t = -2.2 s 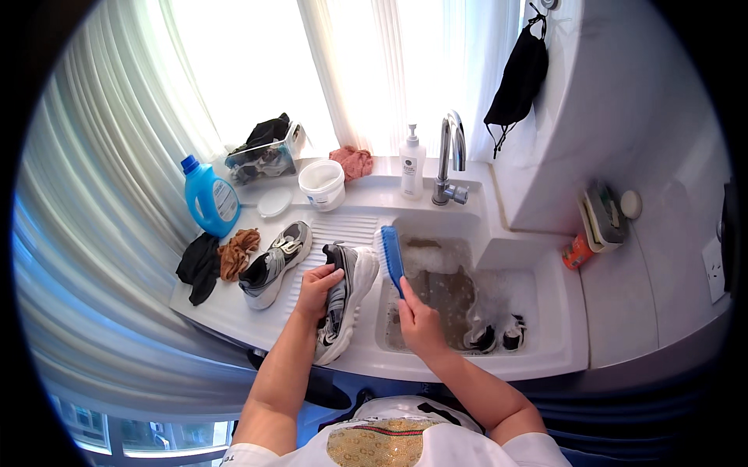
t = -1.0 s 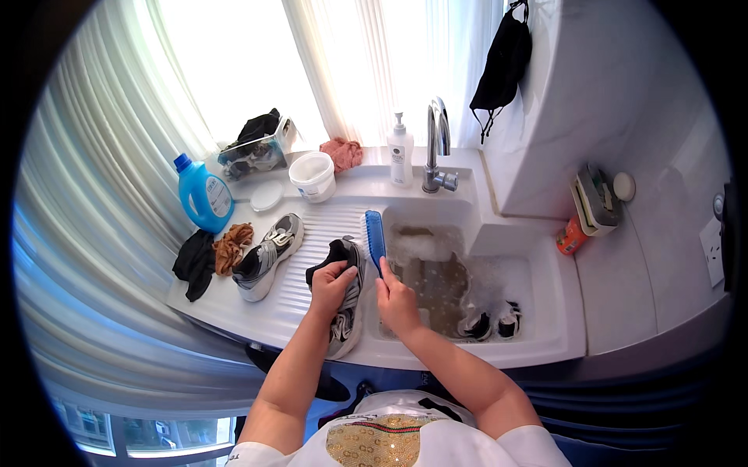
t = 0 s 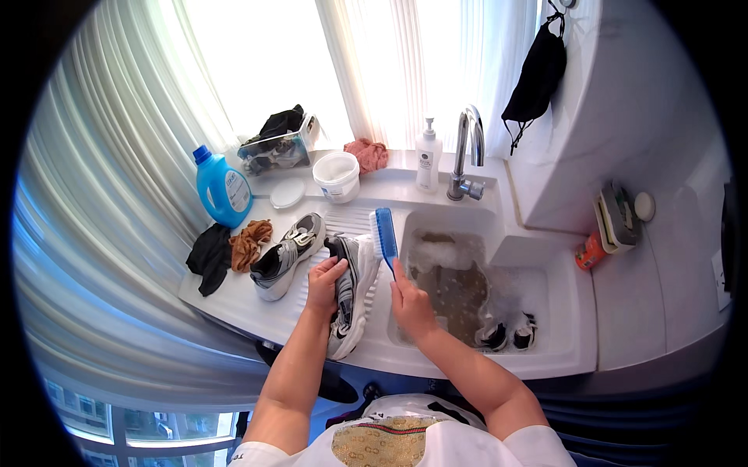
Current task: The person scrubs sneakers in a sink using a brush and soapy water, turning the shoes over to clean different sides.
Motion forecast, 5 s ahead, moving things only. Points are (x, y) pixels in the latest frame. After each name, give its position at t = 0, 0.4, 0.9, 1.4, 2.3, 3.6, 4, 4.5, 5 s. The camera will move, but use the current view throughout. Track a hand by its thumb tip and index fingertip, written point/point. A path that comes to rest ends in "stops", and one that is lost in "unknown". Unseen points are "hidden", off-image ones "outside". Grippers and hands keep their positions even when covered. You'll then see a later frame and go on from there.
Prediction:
grey and white sneaker: (352, 292) (342, 291) (330, 290) (359, 282) (381, 255) (382, 278) (380, 279) (386, 280) (394, 291)
blue scrub brush: (389, 245) (377, 255) (359, 266) (409, 246) (449, 288) (391, 286) (412, 269) (409, 258) (424, 277)
left hand: (343, 262)/(348, 258) (333, 258)/(340, 255) (315, 257)/(322, 254) (355, 259)/(359, 261) (395, 295)/(388, 292) (380, 323)/(361, 320) (378, 315)/(365, 305) (380, 308)/(375, 305) (405, 325)/(400, 313)
right hand: (392, 289)/(395, 261) (382, 298)/(385, 271) (366, 306)/(367, 280) (413, 294)/(417, 267) (461, 318)/(453, 300) (414, 317)/(409, 295) (428, 301)/(422, 280) (427, 294)/(419, 269) (452, 301)/(442, 280)

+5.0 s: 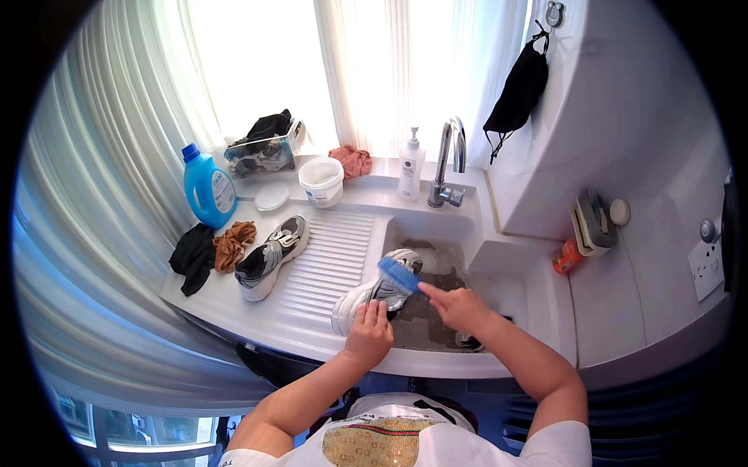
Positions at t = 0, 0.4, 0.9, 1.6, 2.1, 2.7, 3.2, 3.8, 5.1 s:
grey and white sneaker: (376, 293) (379, 293) (379, 294) (380, 297) (381, 297) (379, 295) (384, 294) (375, 290) (364, 276)
blue scrub brush: (406, 279) (431, 262) (403, 276) (425, 259) (412, 269) (392, 296) (369, 304) (406, 284) (404, 251)
left hand: (387, 326)/(382, 314) (385, 328)/(383, 319) (383, 329)/(381, 320) (385, 334)/(382, 326) (385, 333)/(383, 325) (382, 330)/(380, 323) (384, 337)/(382, 324) (378, 318)/(375, 313) (354, 301)/(347, 300)
right hand: (433, 302)/(423, 282) (441, 294)/(434, 274) (426, 303)/(421, 283) (439, 288)/(435, 269) (432, 293)/(425, 276) (423, 322)/(414, 302) (401, 321)/(384, 306) (430, 315)/(422, 296) (411, 271)/(411, 255)

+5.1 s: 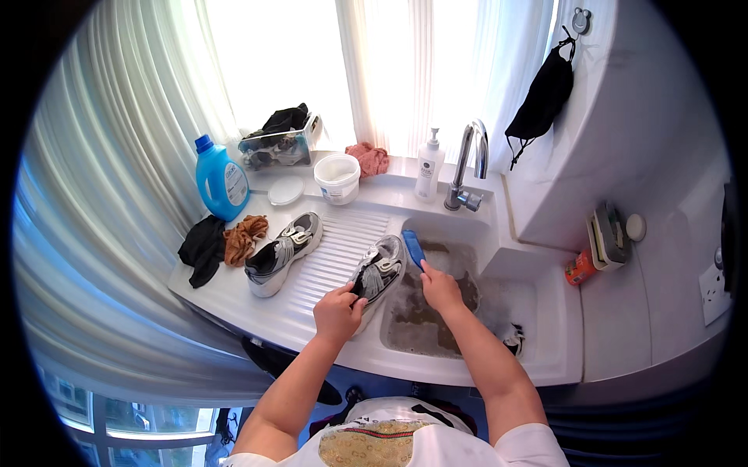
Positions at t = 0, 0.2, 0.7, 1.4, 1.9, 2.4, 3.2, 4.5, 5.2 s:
grey and white sneaker: (375, 278) (371, 280) (373, 276) (366, 276) (374, 275) (371, 277) (377, 279) (389, 268) (391, 272)
blue scrub brush: (416, 253) (407, 269) (416, 259) (392, 259) (413, 261) (404, 267) (404, 270) (400, 277) (412, 284)
left hand: (364, 303)/(356, 301) (362, 301)/(354, 300) (365, 301)/(362, 293) (380, 297)/(378, 266) (378, 288)/(370, 266) (375, 293)/(365, 275) (376, 248)/(390, 252) (356, 246)/(393, 247) (359, 246)/(398, 248)
right hand: (423, 274)/(423, 258) (415, 301)/(414, 281) (403, 297)/(423, 270) (386, 291)/(401, 271) (409, 281)/(412, 273) (418, 295)/(418, 280) (420, 292)/(413, 285) (423, 301)/(420, 283) (432, 312)/(431, 294)

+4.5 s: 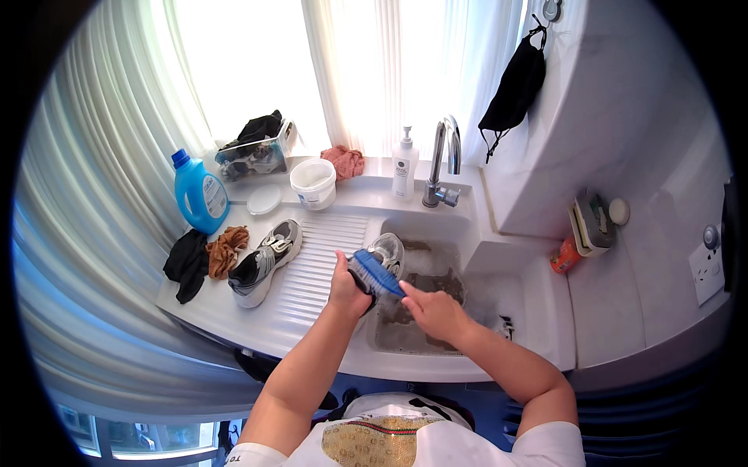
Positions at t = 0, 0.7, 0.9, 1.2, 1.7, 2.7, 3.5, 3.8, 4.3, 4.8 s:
grey and white sneaker: (372, 270) (374, 274) (366, 273) (356, 277) (365, 287) (366, 270) (351, 281) stops
blue scrub brush: (383, 278) (395, 285) (407, 275) (386, 267) (410, 300) (341, 276) (352, 285) (356, 278) (379, 280) (388, 279)
left hand: (338, 250)/(375, 248) (340, 250)/(380, 249) (343, 249)/(370, 247) (353, 260)/(376, 252) (377, 270)/(400, 265) (300, 279)/(333, 257) (316, 262)/(345, 258) (324, 260)/(342, 258) (362, 303)/(345, 274) (350, 293)/(333, 297)
right hand: (408, 300)/(404, 283) (417, 311)/(416, 293) (425, 307)/(424, 287) (399, 299)/(398, 276) (422, 333)/(417, 314) (362, 312)/(357, 286) (384, 316)/(372, 295) (387, 306)/(378, 285) (399, 316)/(394, 292) (403, 311)/(400, 289)

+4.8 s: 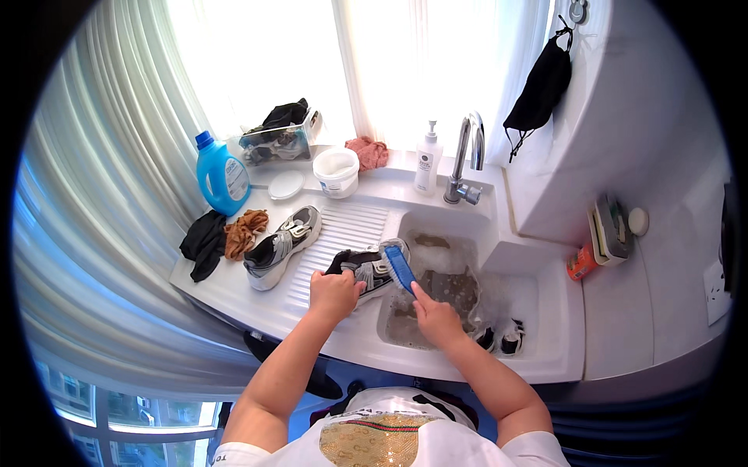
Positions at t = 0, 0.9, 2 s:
blue scrub brush: (402, 272) (387, 257) (390, 238)
left hand: (363, 283)/(346, 286) (364, 287)/(355, 284) (363, 287)/(347, 266)
right hand: (415, 305)/(414, 283) (401, 289)/(396, 270) (405, 274)/(398, 251)

